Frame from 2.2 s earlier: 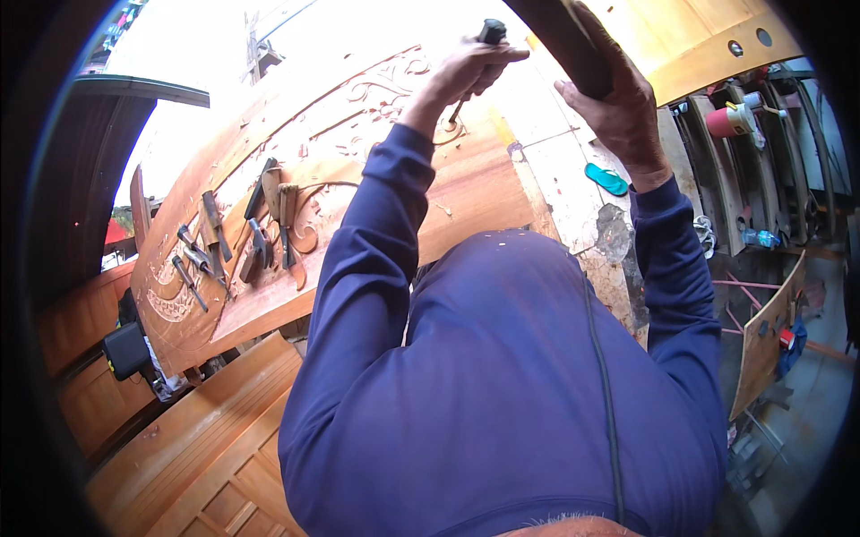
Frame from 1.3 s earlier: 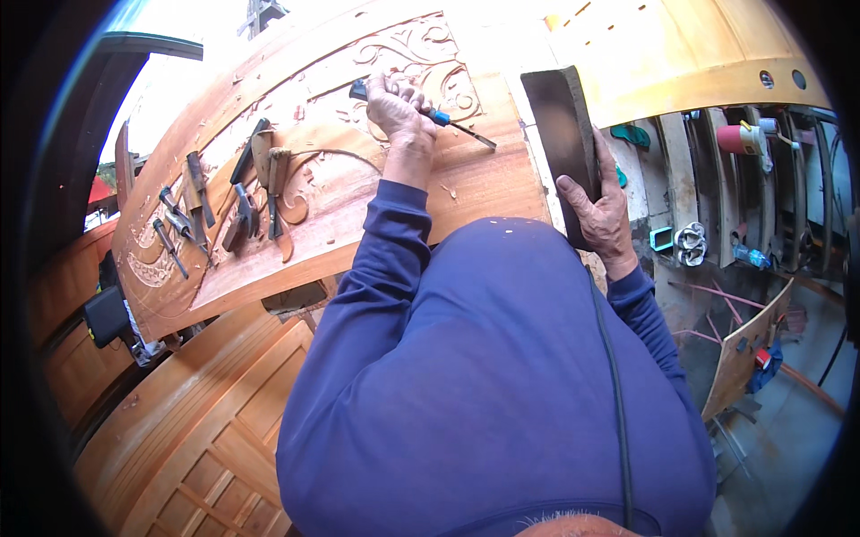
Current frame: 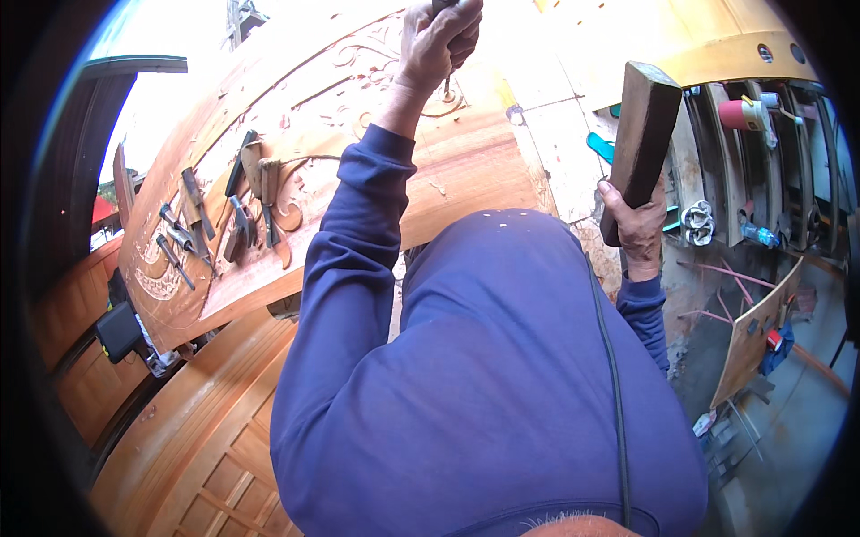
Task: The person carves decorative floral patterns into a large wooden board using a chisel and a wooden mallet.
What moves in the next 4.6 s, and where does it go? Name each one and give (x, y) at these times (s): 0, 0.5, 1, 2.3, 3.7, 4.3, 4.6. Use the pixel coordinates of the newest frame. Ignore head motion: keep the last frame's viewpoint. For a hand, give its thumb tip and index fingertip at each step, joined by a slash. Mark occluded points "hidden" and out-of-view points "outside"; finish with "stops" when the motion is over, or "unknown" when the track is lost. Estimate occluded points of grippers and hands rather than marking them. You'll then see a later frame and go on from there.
dark wooden block mallet: (641, 145) (677, 135) (736, 88) (658, 72) (611, 34) (636, 46) (660, 62)
black-handled chisel with blue collar: (445, 40) (454, 41) (446, 48) (431, 40) (444, 46) (390, 50) (411, 86)
left hand: outside/(447, 21) outside/(469, 16) (487, 17)/(467, 28) (432, 14)/(435, 53) (484, 40)/(468, 58) (388, 12)/(392, 43) (430, 48)/(429, 78)
right hand: (605, 186)/(631, 153) (624, 174)/(651, 147) (673, 93)/(705, 76) (634, 145)/(670, 90) (600, 72)/(599, 18) (607, 94)/(640, 35) (622, 108)/(657, 56)

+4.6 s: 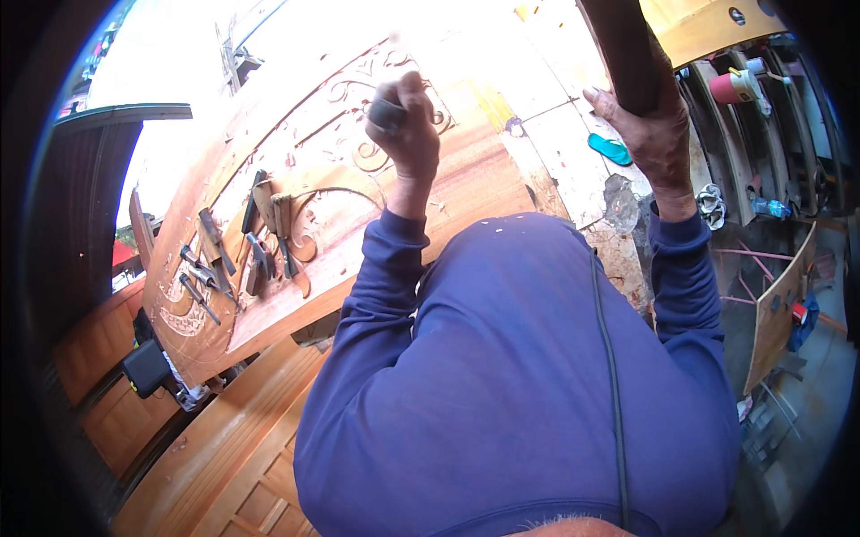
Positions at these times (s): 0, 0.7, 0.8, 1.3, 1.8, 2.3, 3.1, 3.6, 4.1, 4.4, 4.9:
dark wooden block mallet: (623, 47) (595, 15) (407, 61) (535, 24) outside (366, 30) outside outside (488, 84) (450, 205) (452, 209)
black-handled chisel with blue collar: (396, 114) (396, 90) (391, 90) (370, 94) (376, 92) (394, 84) (370, 104) (386, 81) (272, 190) (379, 175) (353, 231)
left hand: (407, 76)/(412, 104) (421, 61)/(416, 89) (425, 62)/(421, 86) (336, 57)/(352, 74) (365, 49)/(384, 81) (406, 40)/(414, 59) (366, 65)/(385, 88) (396, 37)/(402, 67) (258, 163)/(280, 163) (411, 159)/(399, 130) (374, 220)/(356, 179)
right hand: (596, 101)/(620, 42) (516, 2)/outside (503, 20)/outside (543, 61)/outside (576, 17)/outside (483, 2)/outside (557, 7)/outside outside (519, 154)/(512, 80) (504, 233)/(472, 191) (510, 231)/(478, 171)

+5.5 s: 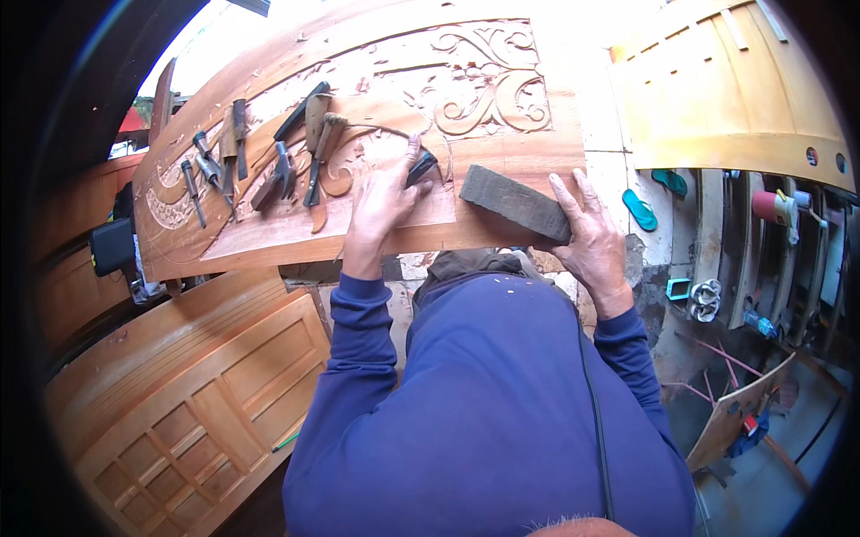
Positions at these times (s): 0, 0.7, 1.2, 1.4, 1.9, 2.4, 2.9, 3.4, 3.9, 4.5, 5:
black-handled chisel with blue collar: (398, 191) (406, 199) (406, 196) (402, 193) (313, 130) (262, 125) stops
left hand: (429, 187)/(418, 138) (430, 194)/(421, 141) (426, 198)/(422, 141) (427, 189)/(424, 141) (323, 128)/(312, 115) (269, 107)/(260, 99) (327, 123)/(310, 113) (332, 115)/(311, 108) (332, 109)/(314, 107) (333, 104)/(314, 106) (277, 112)/(268, 107)

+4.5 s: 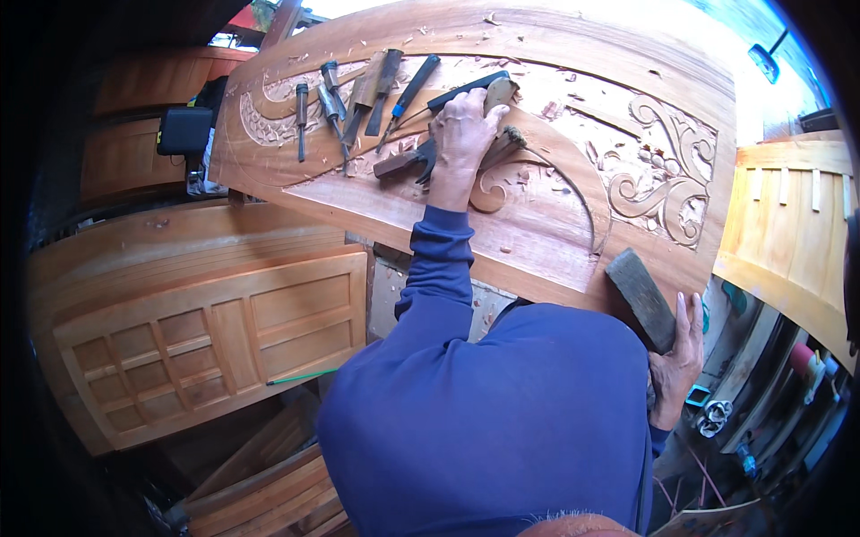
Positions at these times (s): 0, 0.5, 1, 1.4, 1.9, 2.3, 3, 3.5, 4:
dark wooden block mallet: (642, 298) (642, 298) (642, 298) (642, 298) (648, 303) (707, 335) (712, 353) (729, 372) hidden
chisel with worn round wooden handle: (301, 121) (301, 121) (307, 111) (286, 104) (608, 134) (722, 176) (736, 194) (727, 191) (757, 192)
left hand: (509, 108)/(486, 98) (445, 85)/(437, 74) (309, 119)/(302, 114) (291, 111)/(283, 104) (559, 113)/(587, 110) (748, 139)/(747, 150) (781, 202)/(770, 193) (766, 190)/(758, 186) (764, 195)/(755, 195)
right hand: (645, 337)/(685, 294) (645, 335)/(685, 296) (653, 347)/(684, 301) (650, 347)/(682, 299) (647, 352)/(685, 322) (663, 360)/(698, 363) (669, 369)/(696, 375) (690, 379)/(717, 381) unknown

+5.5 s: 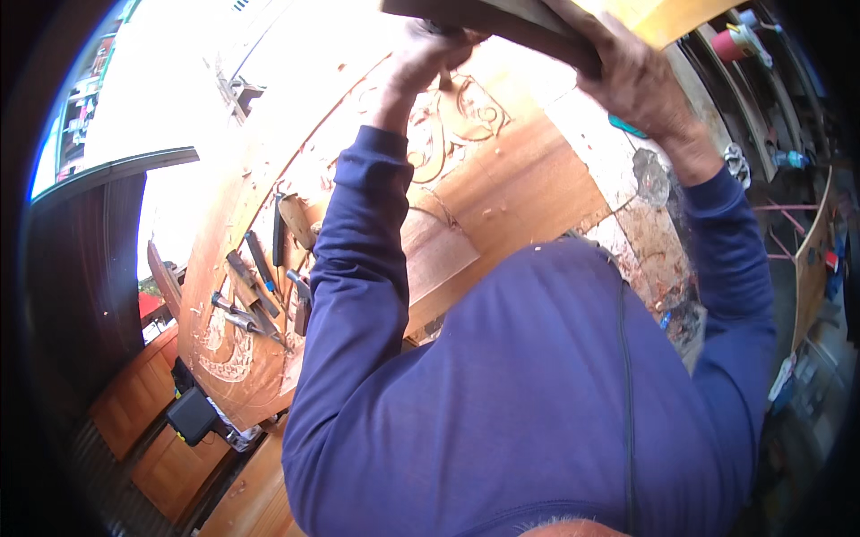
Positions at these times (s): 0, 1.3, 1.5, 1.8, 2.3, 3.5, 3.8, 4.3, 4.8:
dark wooden block mallet: (497, 23) (636, 30) (665, 37) (495, 31) (690, 61) (565, 33) (529, 42) (738, 72) hidden
left hand: (478, 30)/(468, 38) (475, 43)/(462, 54) (473, 44)/(464, 52) (479, 60)/(459, 65) (482, 31)/(467, 39) (473, 60)/(459, 64) (482, 60)/(461, 67) (473, 56)/(454, 65) (465, 55)/(448, 61)

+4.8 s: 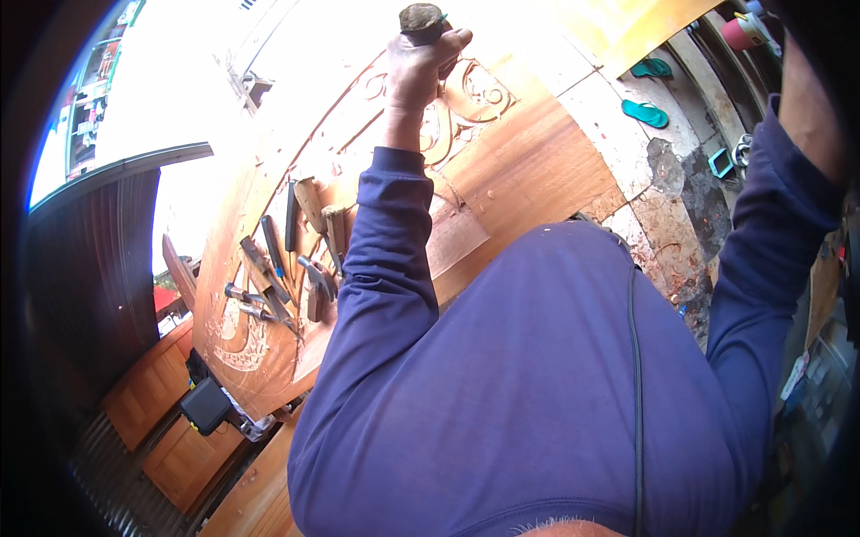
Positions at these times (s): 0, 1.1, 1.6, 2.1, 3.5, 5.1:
dark wooden block mallet: hidden (676, 17) (637, 4) outside (581, 85) hidden
chisel with worn round wooden handle: (427, 43) (410, 51) (395, 58) (407, 63) (363, 80) (367, 69)
left hand: (458, 43)/(441, 49) (446, 37)/(427, 53) (441, 34)/(420, 54) (450, 52)/(437, 62) (301, 57)/(338, 40) (369, 41)/(373, 51)
right hand: (649, 11)/outside (628, 27)/outside outside (542, 2)/outside (568, 163)/(569, 148) unknown

